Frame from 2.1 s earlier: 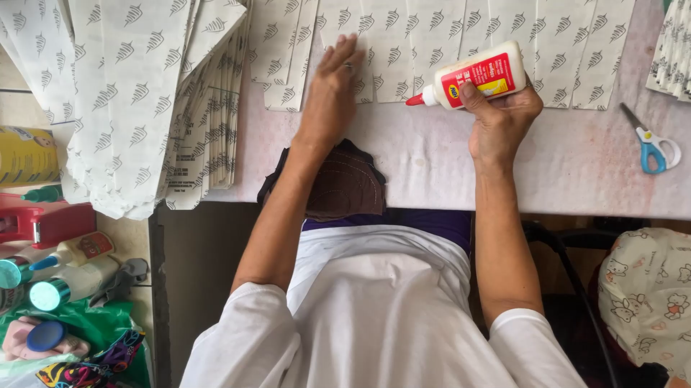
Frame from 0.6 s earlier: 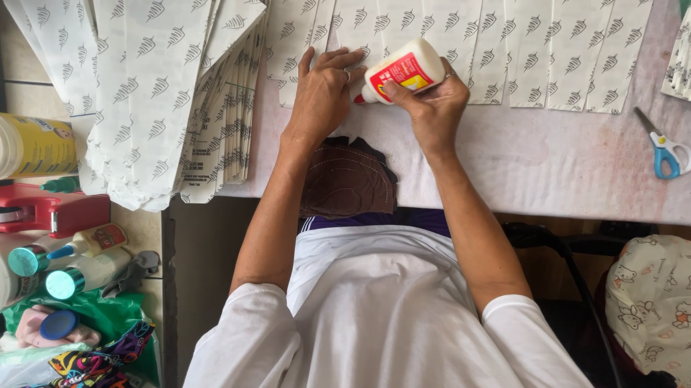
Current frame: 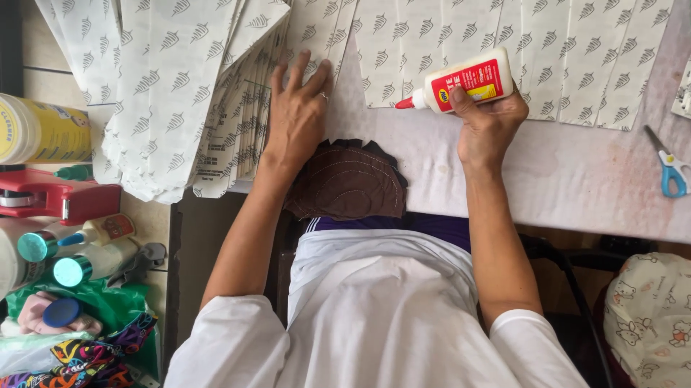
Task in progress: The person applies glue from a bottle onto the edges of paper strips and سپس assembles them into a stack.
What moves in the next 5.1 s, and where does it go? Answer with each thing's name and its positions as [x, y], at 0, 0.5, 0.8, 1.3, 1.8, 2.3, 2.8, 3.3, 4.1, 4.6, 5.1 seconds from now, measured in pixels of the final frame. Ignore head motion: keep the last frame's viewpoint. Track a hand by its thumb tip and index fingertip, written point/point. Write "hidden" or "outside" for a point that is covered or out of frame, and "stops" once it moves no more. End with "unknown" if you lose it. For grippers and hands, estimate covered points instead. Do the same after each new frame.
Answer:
white glue bottle with red label: [462, 83] [450, 83] [442, 81] [425, 69] [395, 61] [365, 65] [388, 67] [383, 70] [417, 68] [362, 57] [316, 59]
white leaf-printed paper strip: [333, 32] [353, 34] [350, 27] stops
white leaf-printed paper strip: [306, 27] [324, 24] [315, 29] [311, 27] [311, 27] [311, 27] [311, 27] [311, 27] [304, 41] [313, 9] [313, 9]
left hand: [306, 103]/[324, 90] [324, 93]/[349, 84] [300, 86]/[317, 63] [348, 85]/[348, 77] [328, 93]/[324, 83] [337, 116]/[327, 77] [340, 102]/[326, 84] [334, 103]/[328, 80] [272, 83]/[287, 74] [268, 82]/[292, 87] [285, 90]/[295, 89]
right hand: [450, 87]/[466, 81] [438, 89]/[454, 87] [431, 88]/[448, 77] [415, 78]/[434, 73] [383, 74]/[403, 64] [353, 80]/[372, 64] [377, 79]/[399, 66] [370, 82]/[392, 70] [406, 77]/[426, 69] [351, 70]/[367, 59] [307, 76]/[323, 53]

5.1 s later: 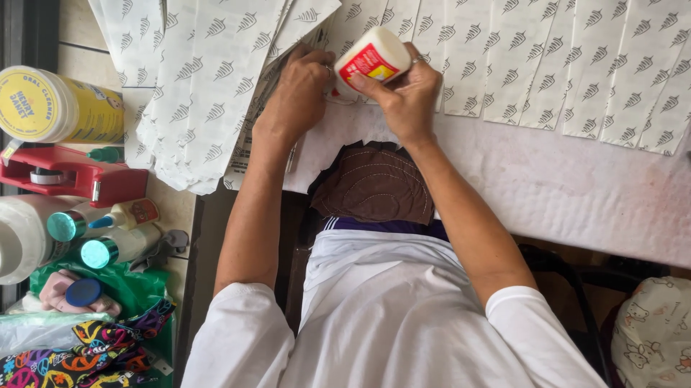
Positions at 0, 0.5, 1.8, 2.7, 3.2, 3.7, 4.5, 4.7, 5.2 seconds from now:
white glue bottle with red label: [370, 61] [400, 66] outside outside stops
white leaf-printed paper strip: [675, 84] [675, 84] [675, 84] outside outside outside outside outside outside
left hand: [322, 87]/[333, 87] [333, 93]/[336, 76] [524, 93]/[535, 83] [631, 128]/[636, 122] [603, 117]/[609, 132] [611, 120]/[631, 114] [604, 122]/[630, 115] [602, 123]/[630, 117] [583, 125]/[617, 110]
right hand: [353, 76]/[372, 54] [380, 78]/[400, 64] outside [677, 139]/[679, 136] [673, 126]/[678, 131] [649, 122]/outside [657, 124]/[690, 119] [669, 126]/[682, 119] [675, 125]/outside

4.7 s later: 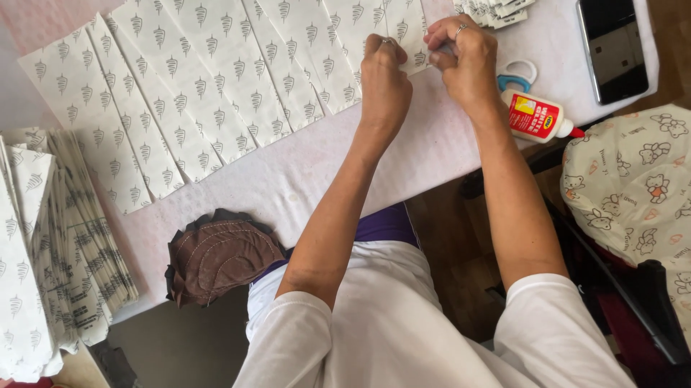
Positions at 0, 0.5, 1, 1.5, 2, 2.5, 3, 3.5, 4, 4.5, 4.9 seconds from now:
white leaf-printed paper strip: [406, 22] [418, 15] [423, 30] stops
white leaf-printed paper strip: [365, 24] [367, 29] [364, 28] [364, 32] [366, 34] [360, 32] [351, 44] [358, 64] stops
left hand: [388, 81]/[401, 64] [366, 99]/[370, 77] [368, 88]/[370, 79] [370, 83]/[371, 89] [371, 88]/[368, 71] [378, 86]/[367, 67] [362, 94]/[371, 65] [329, 108]/[330, 97] [326, 105]/[332, 110] [327, 105]/[331, 95] [342, 90]/[328, 83]
right hand: [432, 54]/[429, 46] [432, 52]/[418, 17] [394, 85]/[394, 71] [399, 74]/[397, 76] [384, 77]/[397, 62] [399, 66]/[400, 63] [420, 72]/[396, 52] [361, 96]/[352, 79] [361, 93]/[361, 95] [354, 84]/[357, 78] [360, 86]/[355, 78]

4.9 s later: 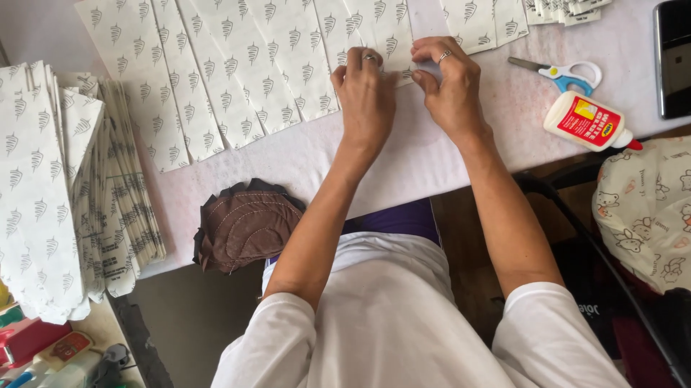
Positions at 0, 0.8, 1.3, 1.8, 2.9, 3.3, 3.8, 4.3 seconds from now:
white leaf-printed paper strip: [384, 26] [379, 28] [448, 28] stops
white leaf-printed paper strip: [340, 32] [340, 32] [360, 31] [363, 32] [364, 37] [359, 41] [349, 29] [413, 22]
white leaf-printed paper strip: [302, 50] [302, 50] [302, 50] [302, 50] [302, 50] [302, 50] [297, 37] [349, 18]
left hand: [394, 74]/[381, 64] [368, 91]/[371, 69] [387, 98]/[386, 62] [370, 94]/[371, 88] [378, 75]/[366, 70] [355, 96]/[363, 79] [340, 80]/[334, 50] [396, 77]/[376, 37]
right hand: [418, 70]/[416, 60] [408, 63]/[387, 41] [426, 66]/[418, 38] [399, 83]/[400, 81] [402, 77]/[396, 59] [404, 75]/[392, 57] [373, 86]/[357, 56] [425, 62]/[425, 19]

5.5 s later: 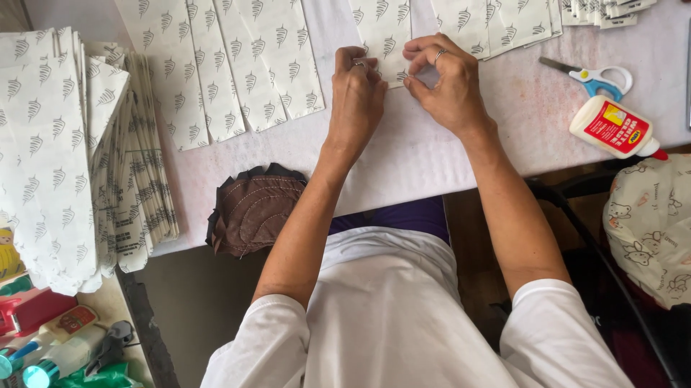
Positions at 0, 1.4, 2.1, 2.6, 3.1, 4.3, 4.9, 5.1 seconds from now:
white leaf-printed paper strip: [382, 28] [379, 26] [446, 24] stops
white leaf-printed paper strip: [289, 52] [280, 29] [363, 33] [362, 33] [362, 37] [437, 13] [435, 28] [435, 28]
white leaf-printed paper strip: [252, 60] [252, 60] [252, 60] [252, 60] [252, 60] [332, 20] [336, 37] [337, 35]
left hand: [379, 82]/[377, 85] [320, 67]/[301, 36] [369, 102]/[364, 72] [366, 95]/[364, 96] [367, 97]/[352, 79] [370, 74]/[369, 36] [352, 105]/[344, 105] [350, 101]/[344, 99]
right hand: [404, 78]/[411, 75] [388, 87]/[378, 52] [386, 100]/[385, 79] [392, 85]/[395, 89] [373, 92]/[387, 74] [459, 59]/[447, 31] [374, 96]/[373, 92] [375, 90]/[374, 91]

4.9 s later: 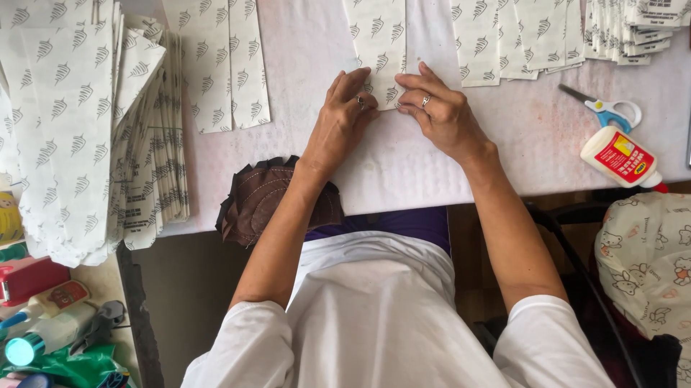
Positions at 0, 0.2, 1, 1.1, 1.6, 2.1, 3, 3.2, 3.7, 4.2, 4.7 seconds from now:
white leaf-printed paper strip: [377, 41] [378, 39] [375, 46] [371, 49] [393, 37] [445, 45] stops
white leaf-printed paper strip: [248, 60] [248, 60] [248, 60] [248, 60] [288, 32] [381, 44] [383, 50] [382, 47] [377, 43] [457, 17] [464, 21]
white leaf-printed paper strip: [206, 63] [206, 63] [206, 63] [206, 63] [206, 63] [206, 63] [206, 63] [206, 63] [206, 63] [356, 12] [379, 18]
left hand: [377, 109]/[370, 108] [375, 105]/[369, 103] [368, 106]/[361, 91] [347, 106]/[362, 87] [345, 85]/[324, 57] [376, 119]/[379, 87] [378, 105]/[374, 108] [374, 104]/[369, 92] [254, 83]/[249, 64] [363, 100]/[377, 38] [371, 112]/[376, 94]
right hand: [400, 103]/[400, 98] [402, 97]/[401, 98] [399, 98]/[397, 82] [402, 96]/[394, 84] [393, 101]/[385, 84] [404, 107]/[403, 89] [397, 95]/[407, 100] [382, 101]/[396, 86] [414, 95]/[388, 82] [455, 84]/[447, 67] [394, 110]/[397, 100]

